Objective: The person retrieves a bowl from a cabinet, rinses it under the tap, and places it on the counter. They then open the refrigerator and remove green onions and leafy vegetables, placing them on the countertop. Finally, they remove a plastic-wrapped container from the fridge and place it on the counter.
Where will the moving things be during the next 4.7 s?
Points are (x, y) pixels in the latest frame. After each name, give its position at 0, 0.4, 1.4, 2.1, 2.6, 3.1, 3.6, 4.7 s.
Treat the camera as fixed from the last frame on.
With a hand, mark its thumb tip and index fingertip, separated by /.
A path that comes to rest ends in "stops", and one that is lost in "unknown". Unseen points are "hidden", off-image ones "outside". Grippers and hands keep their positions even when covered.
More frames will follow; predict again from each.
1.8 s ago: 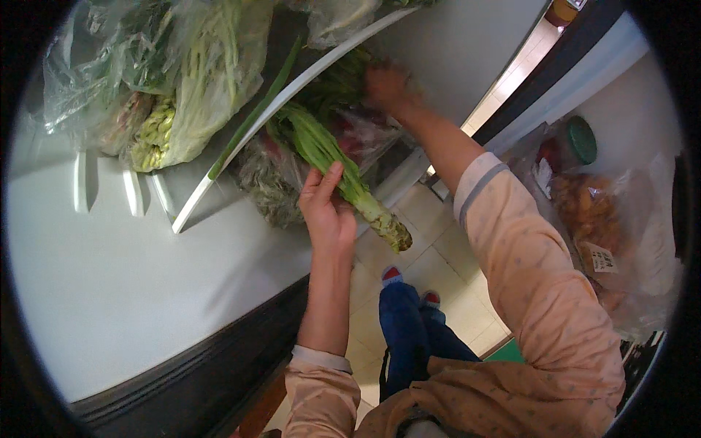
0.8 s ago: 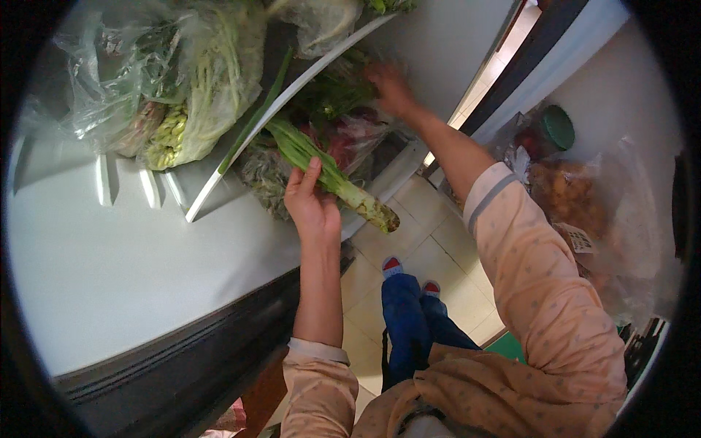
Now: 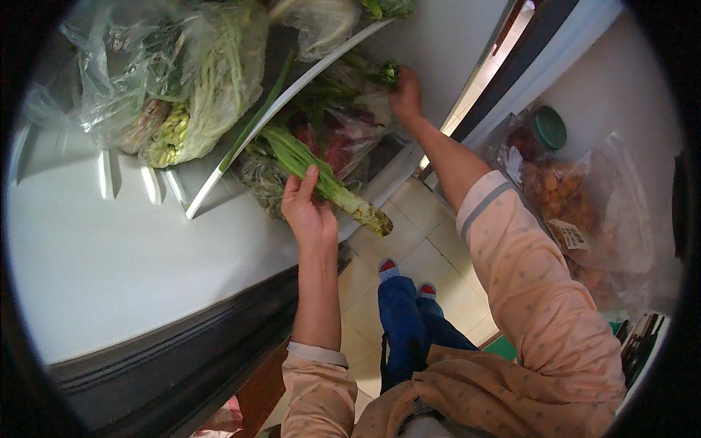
long celtuce stalk with leaves: (323, 183) (323, 183) (314, 205) (331, 195) (353, 172) (383, 128) (359, 76) hidden
small bunch of leafy greens: hidden hidden hidden (357, 76) (430, 153) (444, 214) (435, 120) (399, 109)
clear plastic bag of celtuce: (359, 85) (359, 82) (346, 93) (354, 82) stops
left hand: (311, 170)/(306, 163) (310, 170)/(305, 162) (317, 208)/(313, 196) (332, 198)/(327, 183) (345, 169)/(352, 153) (363, 107)/(373, 100) (306, 53)/(311, 51) (331, 85)/(330, 86)
right hand: (388, 88)/(391, 70) (389, 81)/(391, 66) (345, 73)/(341, 66) (363, 60)/(361, 62) (444, 171)/(419, 160) (455, 248)/(430, 235) (403, 122)/(414, 122) (367, 122)/(372, 117)

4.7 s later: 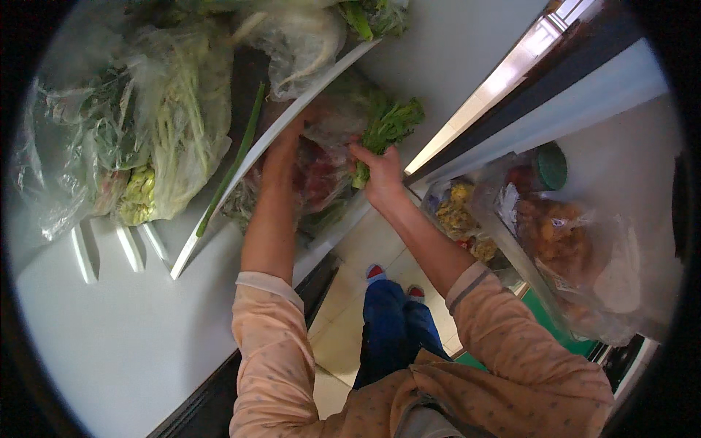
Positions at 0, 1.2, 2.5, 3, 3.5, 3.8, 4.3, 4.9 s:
small bunch of leafy greens: (386, 131) (360, 243) (420, 368) (407, 151) (394, 107) (436, 102) (438, 104) (428, 108)
clear plastic bag of celtuce: (343, 112) (348, 119) (348, 119) (348, 119) (352, 111) (364, 116) (360, 109) (356, 109)
left hand: (310, 102)/(309, 102) (365, 278)/(360, 265) (423, 383)/(420, 373) (324, 146)/(304, 129) (381, 157)/(383, 145) (343, 113)/(347, 105) (326, 105)/(328, 96) (318, 96)/(321, 73)
right hand: (352, 147)/(357, 140) (384, 295)/(375, 256) (459, 395)/(447, 370) (379, 182)/(382, 171) (374, 130)/(380, 133) (407, 111)/(413, 105) (402, 109)/(409, 99) (392, 114)/(398, 106)

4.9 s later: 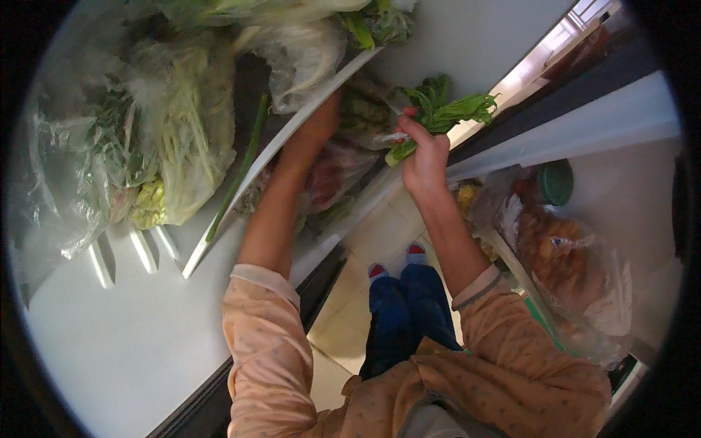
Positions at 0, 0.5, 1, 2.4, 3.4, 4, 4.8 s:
small bunch of leafy greens: (440, 114) (432, 137) (414, 150) (406, 169) hidden (578, 410) hidden
left hand: (330, 95)/(332, 72) (300, 131)/(303, 117) (316, 114)/(322, 90) (316, 102)/(319, 82) (531, 388)/(536, 380) (562, 413)/(561, 411) unknown
right hand: (404, 119)/(410, 111) (406, 126)/(410, 118) (405, 124)/(410, 114) (382, 180)/(384, 171) (536, 412)/(543, 394) (569, 393)/(572, 391) (563, 436)/(560, 426)

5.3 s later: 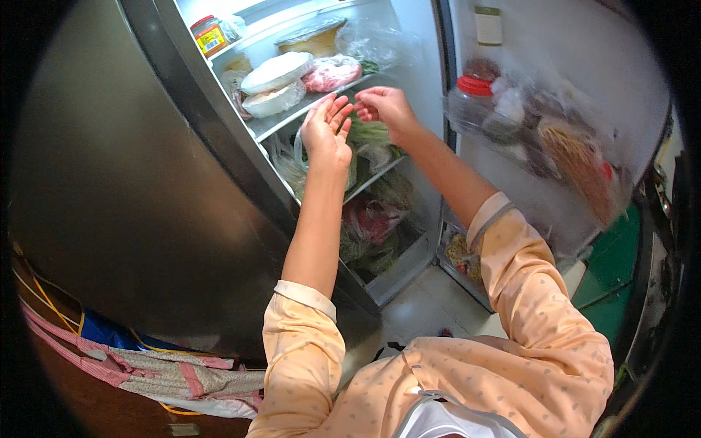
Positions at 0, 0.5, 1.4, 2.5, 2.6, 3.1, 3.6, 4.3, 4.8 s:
plastic bag of pink meat: (332, 73) (332, 73) (331, 62) (265, 13) (262, 13) (250, 23) stops
clear plastic bag with green herbs: (372, 48) (384, 48) (350, 54) (350, 54) (350, 54) (367, 50) (361, 39) stops
left hand: (326, 100)/(331, 95) (313, 81)/(314, 81) (321, 72)/(319, 74) (251, 10)/(234, 9) (255, 12)/(234, 4) (329, 58)/(329, 55) (310, 81)/(305, 85) (296, 88)/(291, 89) (322, 51)/(304, 58)
right hand: (360, 95)/(355, 99) (344, 45)/(347, 45) (328, 39)/(331, 40) outside/(257, 5) (246, 7)/(253, 13) (351, 45)/(351, 46) (315, 45)/(317, 50) (295, 58)/(285, 73) (347, 25)/(344, 30)

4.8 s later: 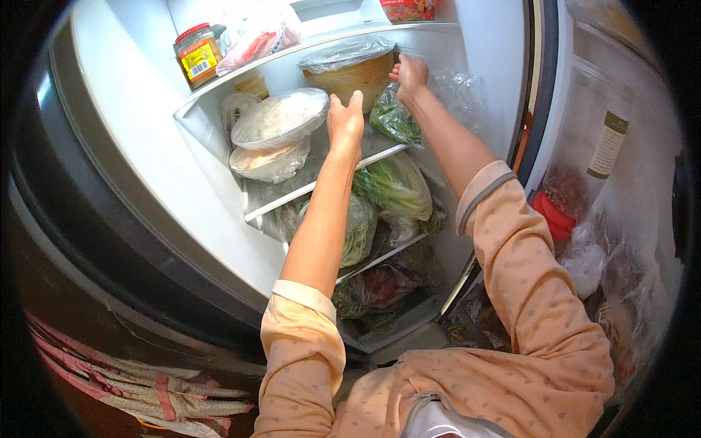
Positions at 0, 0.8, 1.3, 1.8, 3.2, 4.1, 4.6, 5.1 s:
plastic bag of pink meat: (256, 44) (256, 44) (267, 24) (264, 28) (233, 39) (244, 41) stops
plastic-wrapped white dish: (280, 118) (275, 117) (365, 118) (364, 77) (322, 18) (330, 17) stops
large metal pot covered in plastic wrap: (348, 71) (346, 68) (346, 68) (346, 68) (346, 68) (353, 79) (354, 70) (352, 88)
left hand: (357, 94)/(334, 96) (322, 89)/(317, 71) (275, 35)/(283, 27) (255, 39)/(265, 25) (287, 28)/(287, 19) (322, 56)/(319, 67) (314, 39)/(309, 46) (314, 57)/(300, 63)
right hand: (398, 55)/(393, 62) (325, 96)/(323, 100) (441, 100)/(436, 109) (447, 52)/(443, 59) outside (378, 43)/(381, 49) (372, 27)/(373, 28) (377, 38)/(385, 38)

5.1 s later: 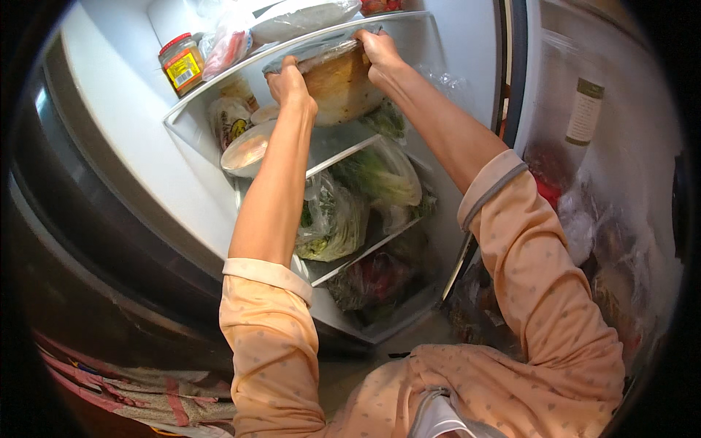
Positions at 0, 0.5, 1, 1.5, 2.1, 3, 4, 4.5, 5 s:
large metal pot covered in plastic wrap: (331, 82) (342, 104) (379, 312) outside hidden hidden hidden hidden hidden
refrigerator door with shelves: (602, 219) (602, 219) (602, 219) (602, 219) (602, 219) (602, 219) (602, 219) (602, 219) (505, 307)
left hand: (293, 56)/(281, 63) (301, 67)/(284, 68) (346, 308)/(304, 253) outside unknown
right hand: (352, 33)/(361, 32) (383, 42)/(389, 38) (466, 294)/(492, 237) outside unknown

